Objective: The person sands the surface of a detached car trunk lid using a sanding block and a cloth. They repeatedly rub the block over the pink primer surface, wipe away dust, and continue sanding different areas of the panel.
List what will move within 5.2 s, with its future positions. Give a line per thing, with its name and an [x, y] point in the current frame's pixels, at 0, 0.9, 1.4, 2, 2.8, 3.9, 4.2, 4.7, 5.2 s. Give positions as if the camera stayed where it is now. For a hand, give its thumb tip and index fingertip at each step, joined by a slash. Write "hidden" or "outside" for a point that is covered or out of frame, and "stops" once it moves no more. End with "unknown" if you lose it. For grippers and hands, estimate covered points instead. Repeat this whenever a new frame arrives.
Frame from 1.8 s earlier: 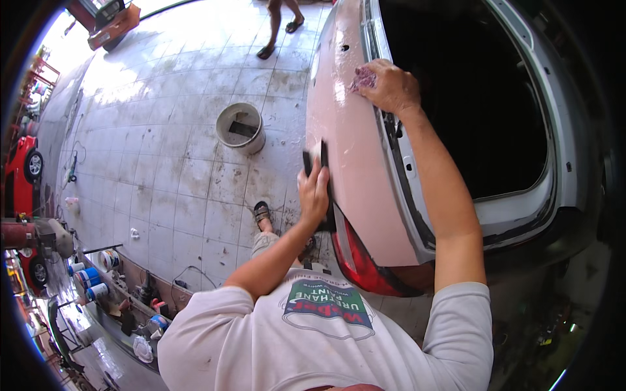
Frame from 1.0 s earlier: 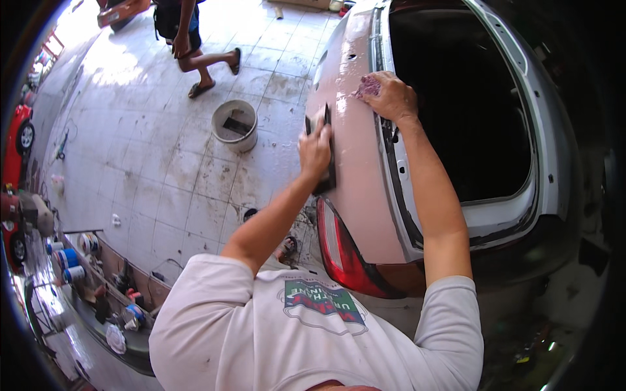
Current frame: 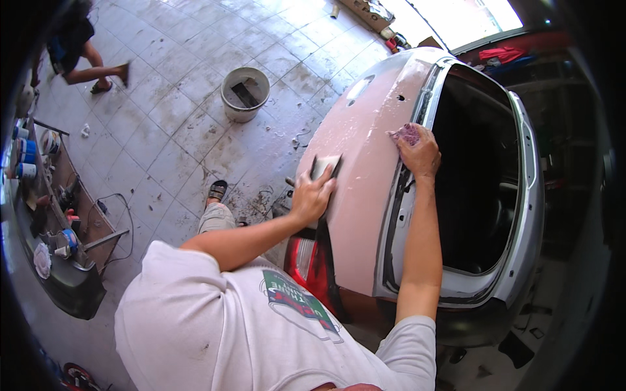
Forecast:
sanding block wrapped in black sandpaper: [321, 184] [339, 151] [341, 135] [363, 81] [369, 77] [383, 74] [360, 99] [371, 95] [376, 80]
pink-purple cloth: [405, 135] [410, 123] [413, 111] [412, 100] [416, 82] [418, 83] stops
left hand: [334, 181]/[334, 165] [352, 145]/[350, 130] [355, 127]/[353, 116] [379, 69]/[375, 67] [383, 67]/[381, 65] [396, 62]/[393, 62] [373, 91]/[370, 88] [382, 84]/[379, 79] [389, 71]/[385, 68]
right hand: [399, 136]/[411, 125] [403, 121]/[425, 119] [407, 109]/[427, 115] [407, 97]/[426, 101] [413, 78]/[429, 86] [415, 80]/[433, 88] stops

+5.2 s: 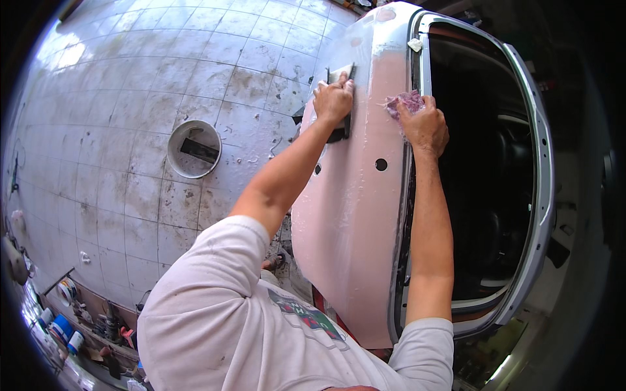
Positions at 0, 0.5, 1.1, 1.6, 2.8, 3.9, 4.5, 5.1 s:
sanding block wrapped in black sandpaper: [339, 101] [330, 108] [339, 211] [333, 241] [256, 302] [179, 364] [198, 359] [178, 366]
pink-purple cloth: [404, 104] [402, 101] [409, 108] [400, 196] [391, 174] [197, 365] [231, 362] [216, 342]
left hand: [353, 84]/[346, 75] [341, 92]/[334, 84] [353, 210]/[342, 184] [343, 237]/[334, 214] [248, 303]/[246, 280] [181, 365]/[163, 353] [168, 365]/[176, 341] [172, 376]/[169, 356]
right hand: [399, 103]/[422, 101] [397, 101]/[422, 98] [403, 110]/[423, 101] [395, 200]/[407, 177] [387, 171]/[390, 150] [175, 368]/[177, 359] [201, 359]/[208, 354] [187, 342]/[192, 331]

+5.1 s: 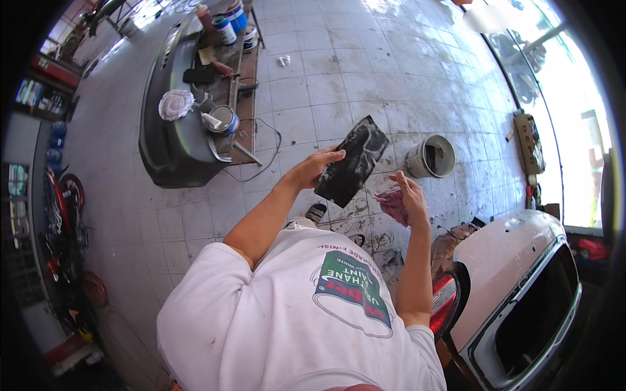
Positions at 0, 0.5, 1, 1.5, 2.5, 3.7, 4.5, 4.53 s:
sanding block wrapped in black sandpaper: [352, 161] [366, 165] [399, 186] [427, 169] [437, 139] [331, 137] [368, 123] [370, 123]
pink-purple cloth: [393, 205] [366, 190] [390, 210] [391, 226] [441, 200] [421, 165] [524, 245] [522, 247]
left hand: [343, 150]/[352, 150] [365, 155]/[369, 165] [395, 190]/[402, 181] [428, 170]/[430, 171] [442, 138]/[442, 129] [337, 141]/[331, 138] [381, 126]/[372, 124] [383, 127]/[374, 124]
right hand: [399, 173]/[390, 179] [371, 156]/[393, 154] [409, 179]/[415, 180] [400, 191]/[425, 189] [450, 190]/[438, 185] [420, 166]/[421, 168] [522, 242]/[524, 241] [518, 245]/[520, 244]

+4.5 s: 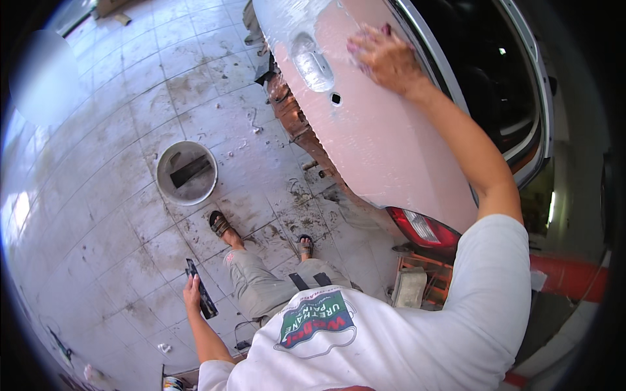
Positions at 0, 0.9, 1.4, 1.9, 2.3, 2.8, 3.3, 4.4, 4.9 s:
sanding block wrapped in black sandpaper: [201, 289] [343, 153] [315, 143] [321, 147] [312, 144] [318, 135] [354, 151] [333, 154] [324, 50]
pink-purple cloth: [364, 49] [417, 94] [398, 66] [404, 67] [401, 62] [403, 64] [405, 63] [398, 59] [375, 12]
left hand: [196, 275]/[192, 275] [362, 144]/[331, 128] [329, 126]/[311, 116] [322, 128]/[304, 124] [316, 126]/[300, 122] [319, 114]/[301, 111] [353, 133]/[328, 128] [337, 133]/[317, 126] [330, 32]/[307, 33]
right hand: [359, 59]/[355, 48] [425, 112]/[431, 71] [408, 85]/[417, 53] [407, 81]/[414, 49] [408, 80]/[416, 46] [407, 77]/[416, 48] [405, 74]/[416, 47] [402, 72]/[412, 45] [376, 23]/[389, 7]

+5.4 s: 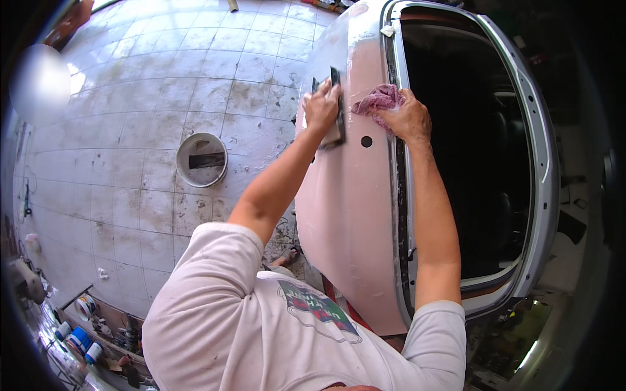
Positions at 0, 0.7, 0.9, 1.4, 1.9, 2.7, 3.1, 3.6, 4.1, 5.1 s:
sanding block wrapped in black sandpaper: [329, 108] [322, 157] [333, 93] [330, 93] [336, 132] [323, 143] [333, 126] [324, 145] [334, 142] [312, 134]
pink-purple cloth: [379, 101] [389, 109] [383, 103] [380, 100] [383, 108] [387, 106] [390, 109] [388, 107] [384, 107] [367, 94]
left hand: [335, 96]/[329, 90] [333, 136]/[323, 128] [340, 78]/[332, 73] [339, 78]/[332, 73] [347, 107]/[338, 97] [334, 119]/[326, 111] [339, 104]/[333, 97] [335, 120]/[328, 111] [344, 123]/[340, 111] [324, 115]/[314, 107]
right hand: [373, 112]/[399, 99] [379, 116]/[407, 104] [373, 110]/[400, 100] [372, 111]/[400, 100] [374, 115]/[403, 106] [375, 112]/[404, 104] [378, 112]/[404, 102] [378, 114]/[405, 106] [375, 113]/[403, 105] [365, 99]/[386, 90]

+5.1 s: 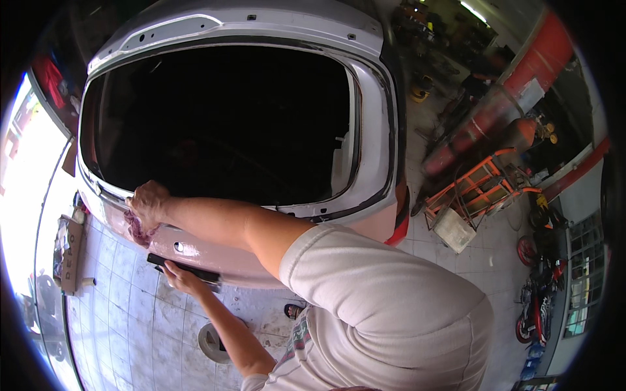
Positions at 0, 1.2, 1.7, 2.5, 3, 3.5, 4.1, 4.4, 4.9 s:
sanding block wrapped in black sandpaper: [184, 270] [200, 271] [188, 263] [164, 246] [174, 252] [158, 257] [156, 252] [140, 254] [152, 260]
pink-purple cloth: [140, 229] [141, 221] [140, 219] [143, 212] [143, 212] [141, 213] [141, 215] [138, 219] [138, 219]
left hand: [165, 262]/[161, 263] [200, 272]/[164, 282] [183, 265]/[154, 271] [159, 248]/[132, 255] [174, 254]/[145, 260] [160, 258]/[135, 264] [156, 254]/[134, 259] [140, 253]/[122, 259] [154, 259]/[131, 262]
right hand: [144, 232]/[136, 206] [144, 232]/[137, 198] [147, 230]/[139, 197] [148, 225]/[141, 190] [148, 226]/[142, 192] [146, 226]/[138, 193] stops

